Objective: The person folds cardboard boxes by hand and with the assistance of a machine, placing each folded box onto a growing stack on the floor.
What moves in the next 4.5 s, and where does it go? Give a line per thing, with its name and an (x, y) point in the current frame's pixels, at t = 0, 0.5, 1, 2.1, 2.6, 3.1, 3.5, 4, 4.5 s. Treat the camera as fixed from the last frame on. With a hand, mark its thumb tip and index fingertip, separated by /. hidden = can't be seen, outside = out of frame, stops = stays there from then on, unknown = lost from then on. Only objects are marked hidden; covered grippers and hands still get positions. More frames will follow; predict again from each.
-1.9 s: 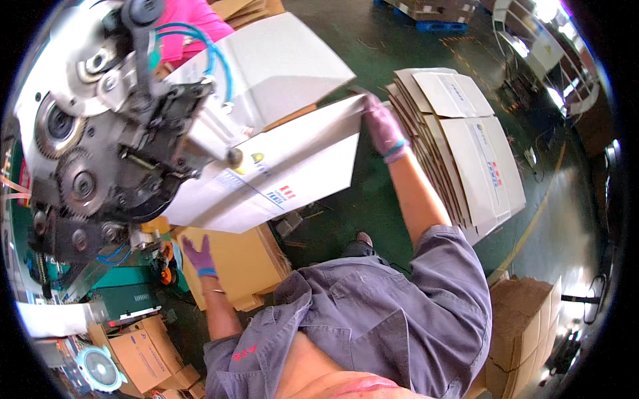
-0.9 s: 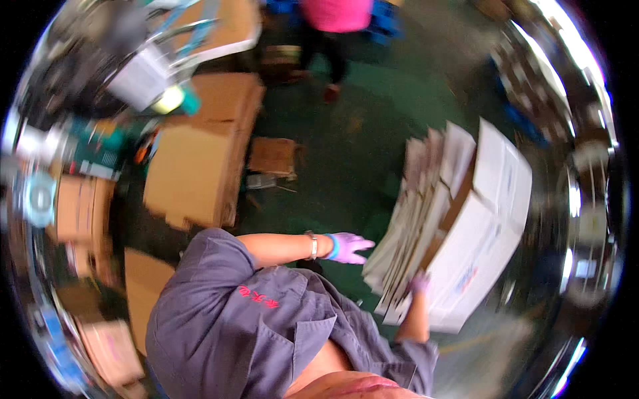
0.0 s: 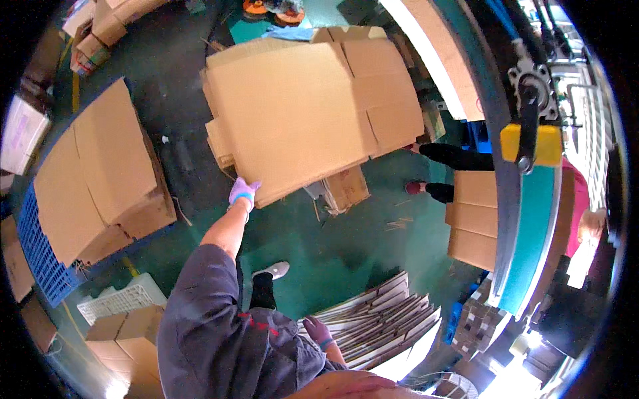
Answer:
white printed cardboard box: (285, 115) (336, 127) (369, 254) (444, 320) (448, 303) (447, 278) (445, 273) (455, 297) (451, 296)
left hand: (259, 184)/(241, 179) (338, 307)/(352, 284) (399, 232)/(403, 201) (481, 195)/(492, 158) (497, 224)/(523, 209) (493, 207)/(510, 189) (482, 192)/(497, 176) (437, 262)/(462, 248) (429, 220)/(426, 208)
right hand: (303, 325)/(303, 320) (366, 251)/(372, 235) (365, 322)/(379, 302) (519, 308)/(522, 294) (497, 342)/(502, 326) (484, 343)/(498, 335) (482, 339)/(496, 333) (475, 370)/(479, 358) (449, 364)/(456, 355)

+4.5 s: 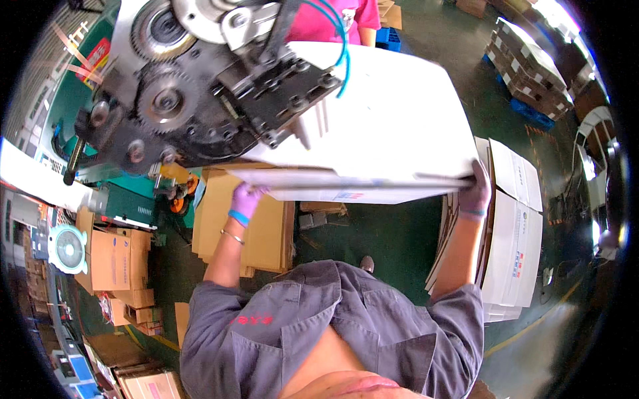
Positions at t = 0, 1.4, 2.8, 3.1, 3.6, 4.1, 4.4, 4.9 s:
white printed cardboard box: (359, 165) (445, 168) (304, 234) (308, 187) (355, 110) (343, 167) (317, 176) (303, 177)
left hand: (267, 185)/(265, 182) (444, 221)/(447, 204) (288, 230)/(302, 216) (276, 185)/(261, 160) (241, 168)/(227, 152) (228, 159)/(218, 142) (227, 163)/(219, 144) (238, 159)/(233, 142)
right hand: (474, 171)/(470, 157) (460, 130)/(459, 125) (335, 226)/(337, 208) (405, 188)/(404, 177) (419, 78)/(396, 80) (427, 102)/(412, 94) (426, 107)/(414, 100) (404, 128)/(402, 110)

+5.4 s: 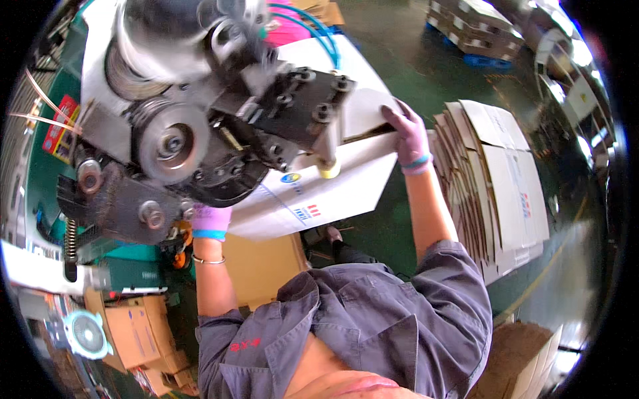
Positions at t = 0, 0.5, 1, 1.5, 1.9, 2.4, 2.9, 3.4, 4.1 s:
white printed cardboard box: (315, 180) (337, 149) (480, 125) (506, 157) (501, 144) stops
white printed cardboard box: (262, 267) (262, 267) (262, 267) (262, 267) (249, 267) (223, 285) (171, 342) (271, 270) (368, 170)
left hand: (233, 189)/(221, 173) (250, 226)/(237, 219) (447, 179)/(444, 179) (411, 236)/(400, 230) (298, 282)/(295, 295) (292, 292)/(291, 296) (255, 294)/(237, 284) (266, 256)/(250, 245) (264, 201)/(237, 184)
right hand: (388, 109)/(382, 100) (416, 153)/(412, 144) (556, 125)/(569, 112) (488, 242)/(495, 230) (451, 217)/(458, 199) (373, 257)/(365, 241) (336, 236)/(327, 227) (360, 235)/(349, 224) (396, 60)/(371, 72)

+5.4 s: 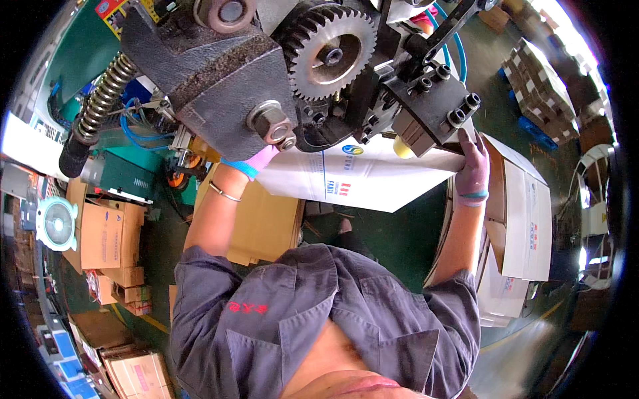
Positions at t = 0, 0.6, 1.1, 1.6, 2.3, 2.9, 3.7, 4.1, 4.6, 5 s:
white printed cardboard box: (521, 214) (521, 214) (521, 214) (521, 214) (521, 214) (521, 214) (511, 259) (518, 249) stops
white printed cardboard box: (354, 175) (365, 169) (410, 147) (505, 169) (515, 167) (445, 134) (427, 94) (427, 110) (403, 213) (333, 237)
left hand: (285, 135)/(284, 114) (283, 142)/(274, 117) (269, 167)/(265, 158) (457, 171)/(451, 160) (466, 64)/(464, 89) (487, 56)/(479, 54) (423, 107)/(415, 88) (391, 139)/(379, 130) (291, 234)/(275, 224) (318, 223)/(331, 207)
right hand: (460, 143)/(460, 126) (464, 134)/(464, 126) (492, 154)/(487, 140) (516, 239)/(510, 231) (499, 251)/(497, 239) (468, 225)/(473, 214) (493, 282)/(501, 278) (495, 251)/(503, 246) (466, 163)/(456, 169) (378, 216)/(381, 212)

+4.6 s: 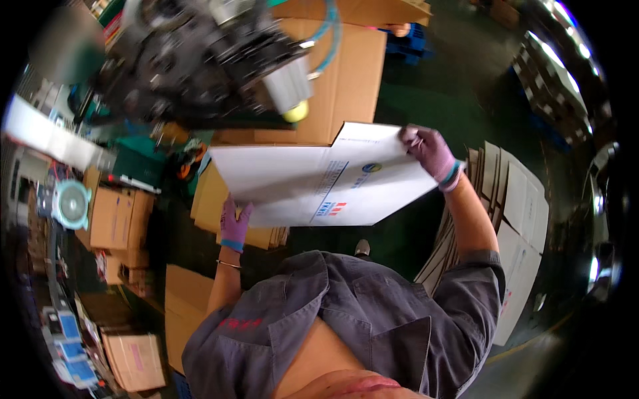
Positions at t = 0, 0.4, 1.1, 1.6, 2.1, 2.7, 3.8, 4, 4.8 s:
white printed cardboard box: (319, 180) (289, 192) (361, 160) (361, 116) (314, 156) (307, 156) (385, 142) (485, 172) (508, 216)
white printed cardboard box: (215, 204) (215, 204) (215, 204) (215, 204) (215, 204) (215, 204) (215, 204) (215, 204) (238, 201)
left hand: (249, 207)/(237, 198) (269, 197)/(279, 182) (245, 134)/(236, 125) (219, 129)/(214, 119) (230, 126)/(226, 110) (242, 121)/(240, 105) (311, 182)/(308, 175) (419, 201)/(419, 198) (285, 234)/(275, 238)
right hand: (401, 132)/(398, 141) (321, 191)/(330, 190) (449, 93)/(422, 103) (405, 75)/(397, 69) (413, 97)/(408, 89) (394, 105)/(403, 91) (518, 152)/(514, 138) (588, 199)/(601, 189) (404, 270)/(409, 254)

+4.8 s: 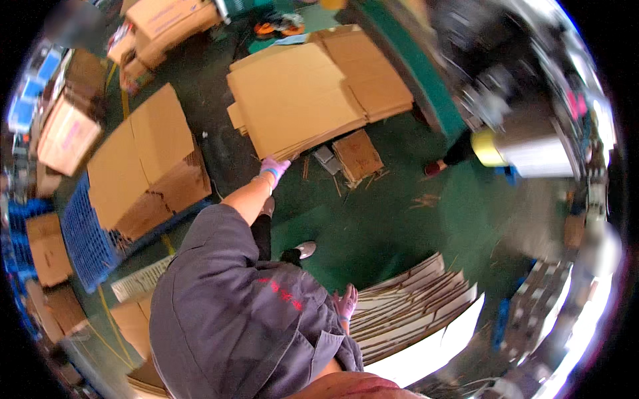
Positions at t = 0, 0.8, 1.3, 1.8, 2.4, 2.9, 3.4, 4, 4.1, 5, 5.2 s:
white printed cardboard box: (290, 100) (241, 39) (264, 47) (447, 125) (450, 202) (489, 201) (457, 139) (434, 103) (434, 103) (430, 158) (459, 157)
left hand: (289, 164)/(277, 157) (306, 154)/(299, 163) (312, 104)/(312, 98) (336, 109)/(362, 87) (406, 59)/(411, 34) (391, 36)/(395, 18) (398, 61)/(415, 43) (403, 52)/(419, 36) (402, 52)/(418, 37) (338, 86)/(342, 60) (355, 73)/(359, 67)
right hand: (339, 293)/(354, 286) (322, 168)/(335, 148) (365, 213)/(372, 198) (404, 222)/(411, 208) (520, 230)/(510, 200) (547, 218)/(537, 198) (527, 233)/(527, 218) (498, 233)/(512, 219) (496, 236)/(511, 219) (516, 287)/(516, 277) (499, 266)/(513, 253)

